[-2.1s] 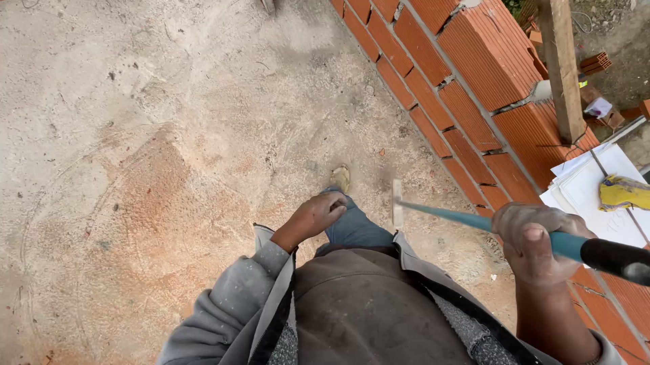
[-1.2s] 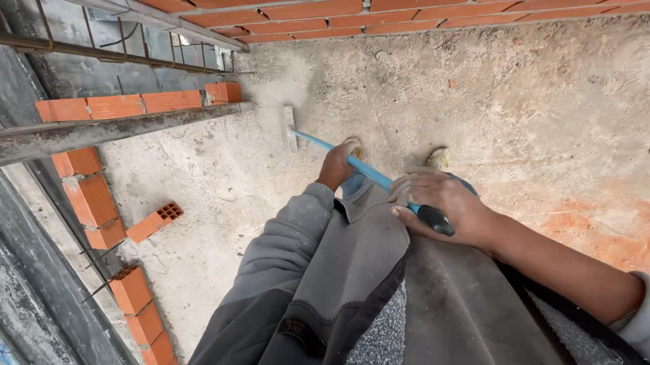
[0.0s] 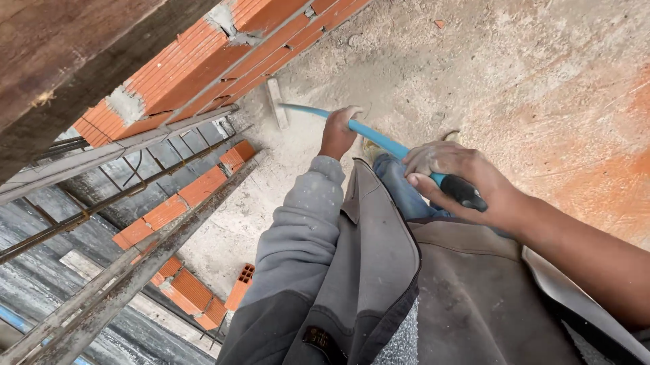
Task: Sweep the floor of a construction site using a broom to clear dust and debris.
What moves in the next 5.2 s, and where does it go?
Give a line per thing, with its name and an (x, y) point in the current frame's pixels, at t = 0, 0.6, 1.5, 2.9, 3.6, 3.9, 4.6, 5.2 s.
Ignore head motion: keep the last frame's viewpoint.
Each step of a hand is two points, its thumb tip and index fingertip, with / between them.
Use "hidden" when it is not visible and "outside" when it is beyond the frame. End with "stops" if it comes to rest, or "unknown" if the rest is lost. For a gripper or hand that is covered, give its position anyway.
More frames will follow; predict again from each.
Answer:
broom with a blue handle: (355, 126) (440, 116) (459, 147) (400, 239) (435, 234) (459, 143) (615, 68) outside
left hand: (358, 126)/(362, 112) (438, 112)/(450, 103) (439, 144)/(445, 137) (394, 217)/(395, 207) (421, 201)/(425, 190) (419, 129)/(425, 123) (533, 80)/(532, 79) outside
right hand: (413, 183)/(417, 184) (504, 223)/(510, 227) (590, 265)/(602, 263) (485, 339)/(493, 335) outside (576, 243)/(574, 235) outside outside

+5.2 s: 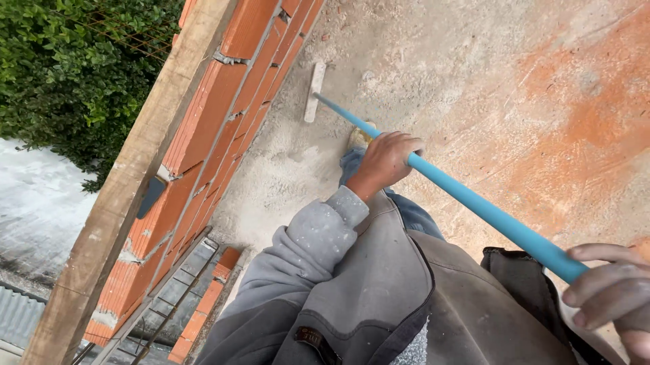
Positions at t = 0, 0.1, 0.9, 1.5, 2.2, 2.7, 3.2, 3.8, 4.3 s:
broom with a blue handle: (415, 161) (380, 145) (456, 136) (381, 179) (528, 240) (454, 227) (559, 208) (523, 184) outside
left hand: (410, 156)/(413, 152) (387, 147)/(387, 145) (458, 141)/(456, 140) (378, 179)/(379, 175) (505, 224)/(504, 222) (431, 215)/(433, 210) (555, 197)/(548, 194) (475, 174)/(478, 175) (646, 128)/(642, 125)
right hand: (569, 296)/(566, 306) (478, 262)/(485, 266) (619, 322)/(617, 334) (459, 296)/(467, 294) outside (561, 345)/(573, 341) outside outside outside

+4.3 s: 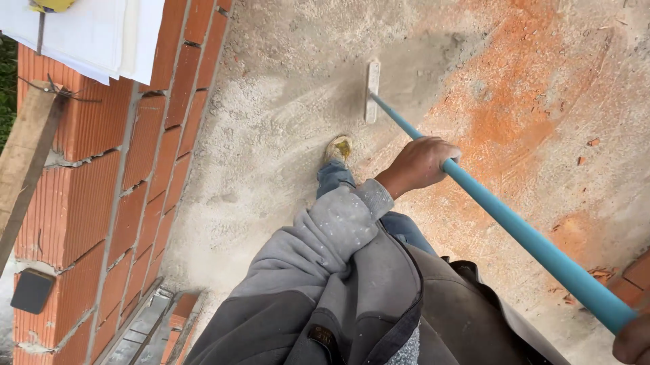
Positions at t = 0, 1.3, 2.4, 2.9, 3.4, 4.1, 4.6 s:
broom with a blue handle: (450, 166) outside outside outside hidden hidden hidden
left hand: (449, 166)/(444, 164) outside outside outside outside outside unknown
right hand: (558, 316)/(577, 319) outside unknown

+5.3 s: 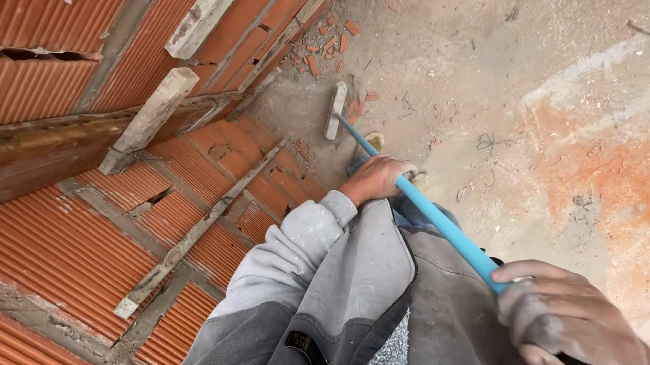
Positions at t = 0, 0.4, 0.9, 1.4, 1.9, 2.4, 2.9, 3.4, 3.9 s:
broom with a blue handle: (404, 184) (385, 140) (373, 136) (482, 133) (505, 154) (502, 170) (539, 212) (533, 240) (482, 222)
left hand: (404, 183)/(407, 176) (381, 145)/(387, 140) (371, 135)/(373, 132) (465, 137)/(467, 136) (473, 168)/(476, 167) (452, 175)/(455, 172) (502, 207)/(512, 197) (482, 228)/(499, 216) (462, 200)/(473, 186)
right hand: (502, 332)/(523, 340) (442, 254)/(445, 253) (459, 243)/(459, 240) (586, 298)/(587, 314) (602, 281)/(613, 293) outside outside outside outside

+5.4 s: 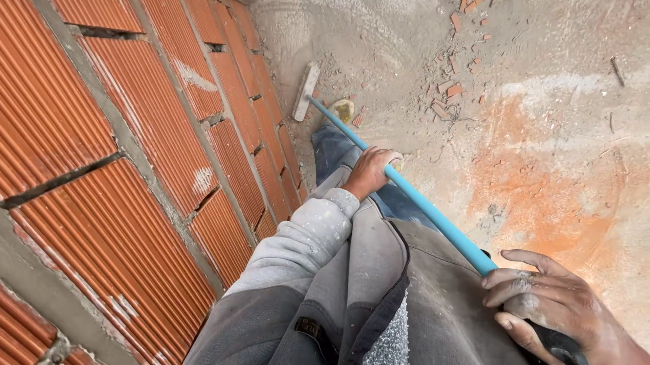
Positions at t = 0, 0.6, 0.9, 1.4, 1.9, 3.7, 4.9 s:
broom with a blue handle: (391, 171) (413, 134) (487, 182) (372, 124) (412, 145) (458, 255) (576, 278)
left hand: (399, 166)/(399, 160) (403, 130)/(409, 128) (485, 184)/(496, 179) (376, 125)/(379, 119) (410, 136)/(419, 124) (436, 224)/(440, 217) (534, 252)/(537, 246)
right hand: (497, 310)/(503, 315) (517, 266)/(510, 271) outside (470, 261)/(473, 259) (518, 313)/(513, 319) outside outside

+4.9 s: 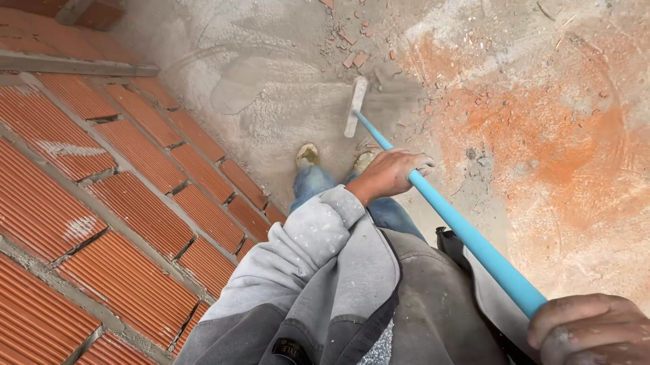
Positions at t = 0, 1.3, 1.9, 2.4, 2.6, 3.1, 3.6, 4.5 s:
broom with a blue handle: (416, 177) outside outside outside outside outside outside outside
left hand: (421, 172)/(425, 165) outside outside outside outside outside outside outside
right hand: (536, 344)/(556, 352) outside outside outside outside outside outside outside

